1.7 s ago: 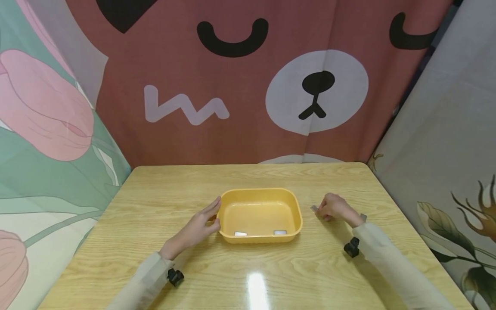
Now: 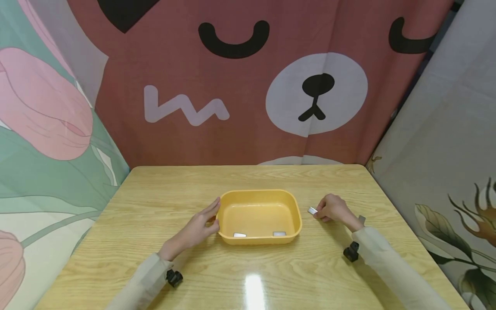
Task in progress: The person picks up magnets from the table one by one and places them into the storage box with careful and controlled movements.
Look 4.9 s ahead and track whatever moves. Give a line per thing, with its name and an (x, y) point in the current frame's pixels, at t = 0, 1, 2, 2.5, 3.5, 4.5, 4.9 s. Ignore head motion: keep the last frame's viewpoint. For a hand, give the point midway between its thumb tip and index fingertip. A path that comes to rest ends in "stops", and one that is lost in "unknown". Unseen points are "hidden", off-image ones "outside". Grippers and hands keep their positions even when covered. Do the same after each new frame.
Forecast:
small rectangular silver magnet: (313, 211) (313, 211) (311, 205) (307, 201) (298, 198) (288, 199) (285, 201)
right hand: (319, 216) (320, 214) (317, 203) (312, 199) (303, 196) (294, 197) (291, 198)

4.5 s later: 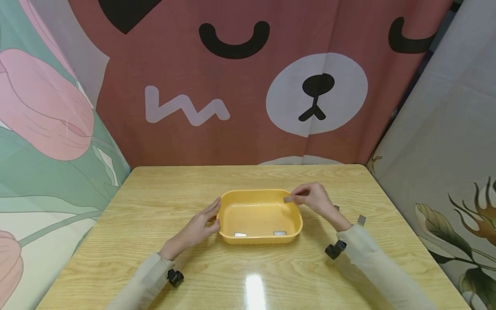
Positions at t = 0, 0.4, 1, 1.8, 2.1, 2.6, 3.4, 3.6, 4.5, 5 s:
small rectangular silver magnet: (288, 199) (285, 201) (281, 202) (276, 204) (274, 204) (273, 206) stops
right hand: (294, 197) (292, 198) (287, 200) (280, 202) (277, 203) (275, 203) (274, 205) (276, 206) (283, 206) (285, 204)

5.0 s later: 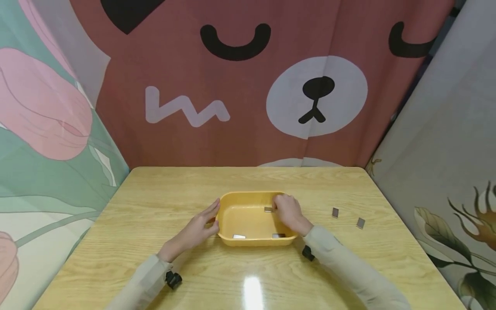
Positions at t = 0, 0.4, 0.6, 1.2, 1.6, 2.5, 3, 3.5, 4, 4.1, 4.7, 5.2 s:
right hand: (284, 206) (281, 208) (276, 207) (274, 208) (278, 207) (282, 206) (285, 206) (288, 206) (292, 205) (292, 205) (295, 204) (298, 205)

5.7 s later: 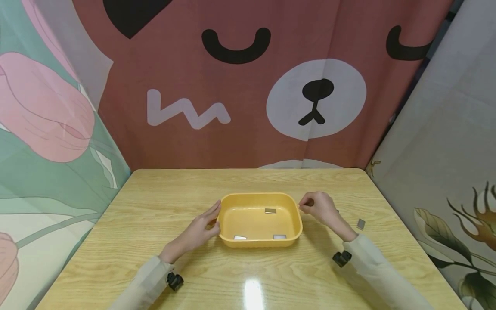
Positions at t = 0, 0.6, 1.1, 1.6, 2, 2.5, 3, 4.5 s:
right hand: (302, 207) (306, 208) (309, 209) (313, 210) (317, 210) (321, 211) (324, 212) (337, 214)

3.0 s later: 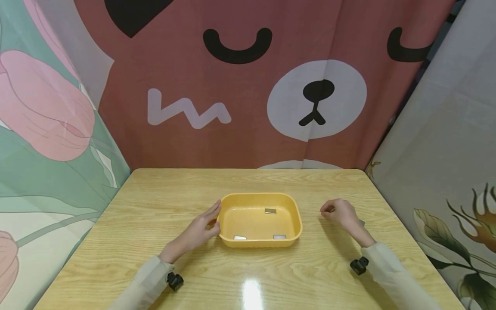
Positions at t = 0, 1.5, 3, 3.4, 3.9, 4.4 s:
right hand: (324, 213) (337, 214) (337, 217) (338, 218) stops

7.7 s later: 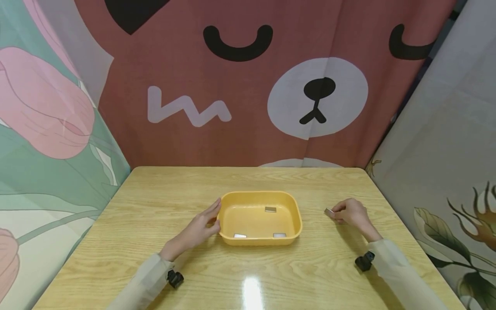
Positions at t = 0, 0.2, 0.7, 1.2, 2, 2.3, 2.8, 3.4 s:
small rectangular silver magnet: (329, 213) (328, 212) (324, 210) (321, 207) (317, 205) (315, 205) (313, 203) (307, 199)
right hand: (334, 215) (333, 214) (329, 211) (326, 208) (322, 205) (321, 204) (319, 202) (313, 199)

